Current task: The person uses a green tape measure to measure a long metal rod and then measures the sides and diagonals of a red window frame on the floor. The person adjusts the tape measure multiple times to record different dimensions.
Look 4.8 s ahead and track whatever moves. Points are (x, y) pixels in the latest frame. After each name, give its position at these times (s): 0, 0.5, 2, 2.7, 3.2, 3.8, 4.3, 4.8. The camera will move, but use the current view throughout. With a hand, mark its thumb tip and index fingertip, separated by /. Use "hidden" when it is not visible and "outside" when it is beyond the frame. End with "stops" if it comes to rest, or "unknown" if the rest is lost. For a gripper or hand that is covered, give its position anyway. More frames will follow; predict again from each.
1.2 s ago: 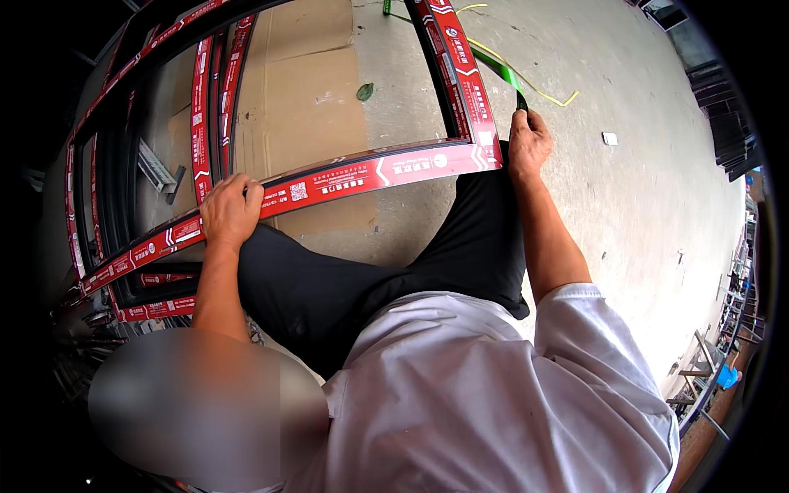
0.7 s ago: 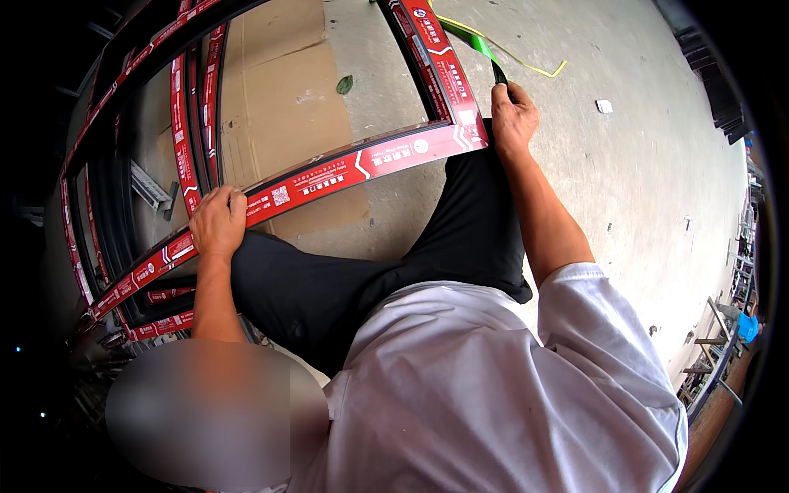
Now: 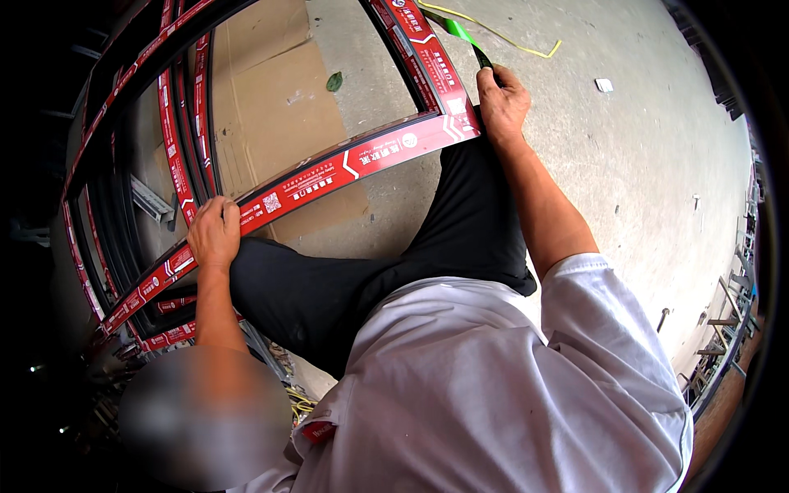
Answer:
green tape measure: (486, 63) (487, 64) (487, 65) (517, 73) (548, 138) (593, 229) (653, 287) (683, 277)
long dark metal rod: (247, 196) (247, 196) (247, 196) (197, 225) (185, 246) (173, 248) (281, 416) (214, 485)
left hand: (227, 201)/(228, 205) (226, 201)/(228, 206) (226, 201)/(227, 207) (235, 197)/(232, 202) (257, 200)/(244, 212) (278, 158)/(263, 180) (409, 374)/(380, 362) (189, 466)/(253, 439)
right hand: (485, 71)/(485, 70) (486, 71)/(486, 69) (486, 72)/(487, 70) (514, 74)/(509, 74) (545, 117)/(541, 122) (586, 205)/(587, 215) (638, 260)/(644, 271) (671, 246)/(685, 259)

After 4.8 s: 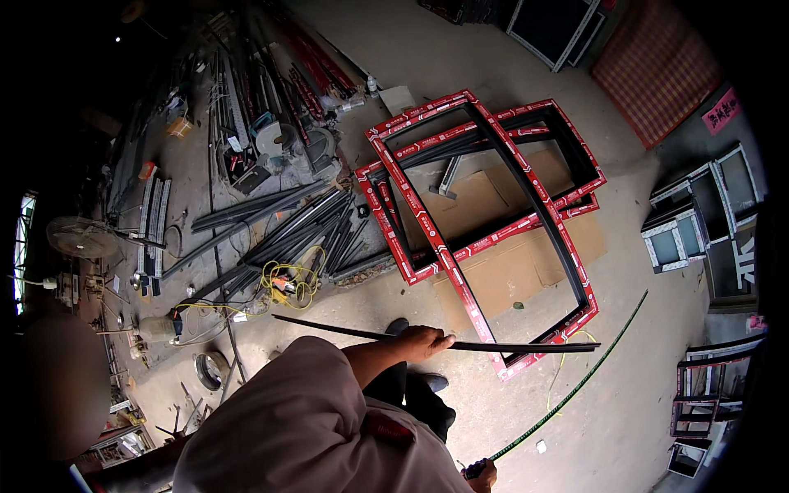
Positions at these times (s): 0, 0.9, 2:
green tape measure: (476, 470) (497, 437) (481, 397)
long dark metal rod: (438, 344) (398, 267) (367, 245)
left hand: (451, 342)/(437, 345) (367, 286)/(363, 297) (352, 282)/(346, 290)
right hand: (485, 459)/(484, 465) (511, 420)/(508, 423) (487, 378)/(484, 381)

